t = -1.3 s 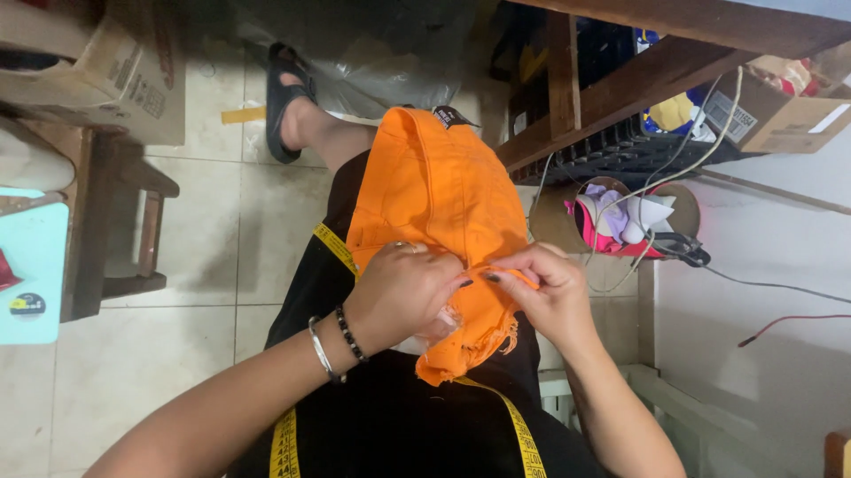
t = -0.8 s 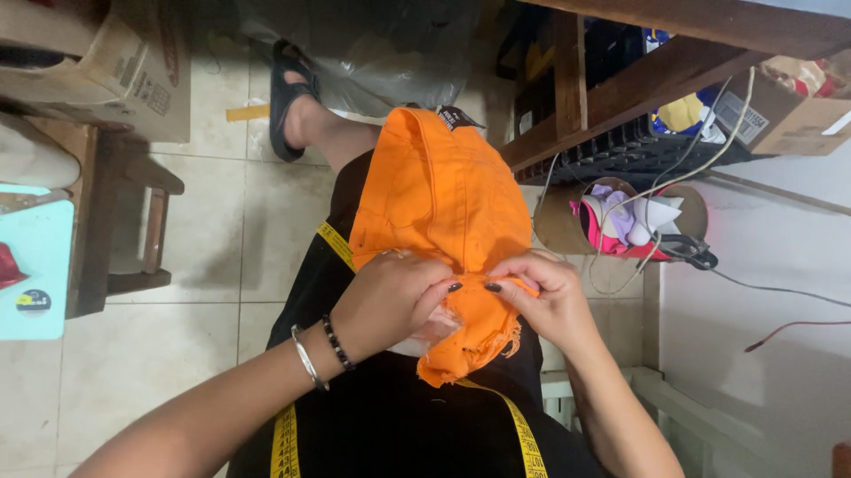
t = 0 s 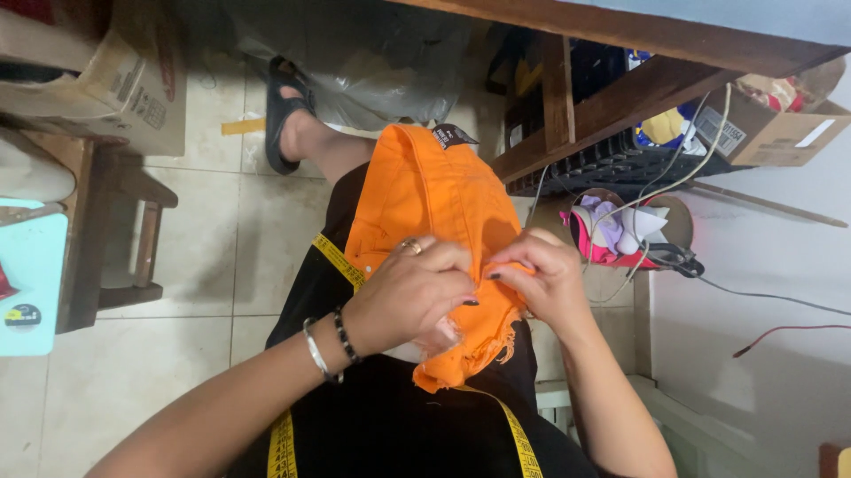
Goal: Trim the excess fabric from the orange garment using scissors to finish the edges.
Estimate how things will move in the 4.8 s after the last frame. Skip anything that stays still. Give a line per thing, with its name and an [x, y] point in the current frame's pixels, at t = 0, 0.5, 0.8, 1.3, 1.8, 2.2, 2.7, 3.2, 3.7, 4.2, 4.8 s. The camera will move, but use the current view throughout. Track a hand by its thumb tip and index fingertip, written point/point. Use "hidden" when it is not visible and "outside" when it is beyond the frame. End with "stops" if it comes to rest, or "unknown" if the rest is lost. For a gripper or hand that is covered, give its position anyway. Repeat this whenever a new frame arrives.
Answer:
silver metal scissors: hidden outside outside outside [748, 107] [538, 328] [522, 332] [532, 338] [535, 337] [530, 342] [527, 337]
left hand: [475, 301]/[462, 297] [480, 275]/[481, 271] [475, 265]/[480, 269] [483, 269]/[478, 269] [477, 267]/[480, 270] [474, 269]/[478, 272] [472, 272]/[475, 274] [474, 281]/[475, 282] [475, 285]/[475, 285] [475, 273]/[477, 280] [476, 273]/[481, 276]
right hand: [484, 269]/[492, 259] [509, 222]/[509, 212] outside [757, 7]/outside [679, 166]/[719, 139] [555, 388]/[546, 373] [537, 391]/[549, 373] [534, 393]/[562, 384] [533, 393]/[566, 385] [529, 401]/[556, 379] [526, 395]/[549, 371]

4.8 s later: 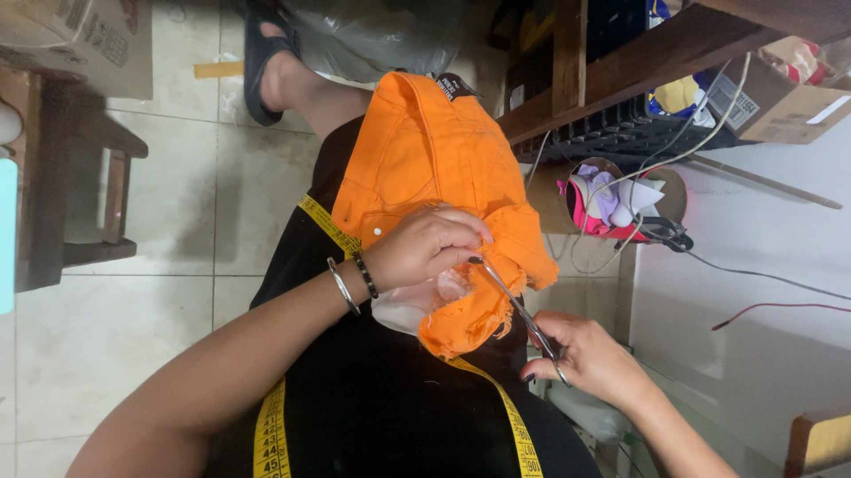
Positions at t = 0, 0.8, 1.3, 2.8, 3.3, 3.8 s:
orange denim shorts: [439, 199] [437, 198] [447, 189] [467, 201] [466, 203] [460, 204]
silver metal scissors: [527, 319] [523, 309] [672, 101] hidden hidden hidden
left hand: [477, 251]/[483, 254] [479, 257]/[471, 259] [475, 264]/[473, 249] [482, 274]/[469, 261] [489, 271]/[464, 251] [486, 286]/[475, 261]
right hand: [521, 375]/[544, 351] [510, 354]/[532, 337] [668, 189]/[665, 166] [507, 250]/[507, 246] [497, 251]/[488, 249] [512, 242]/[508, 237]

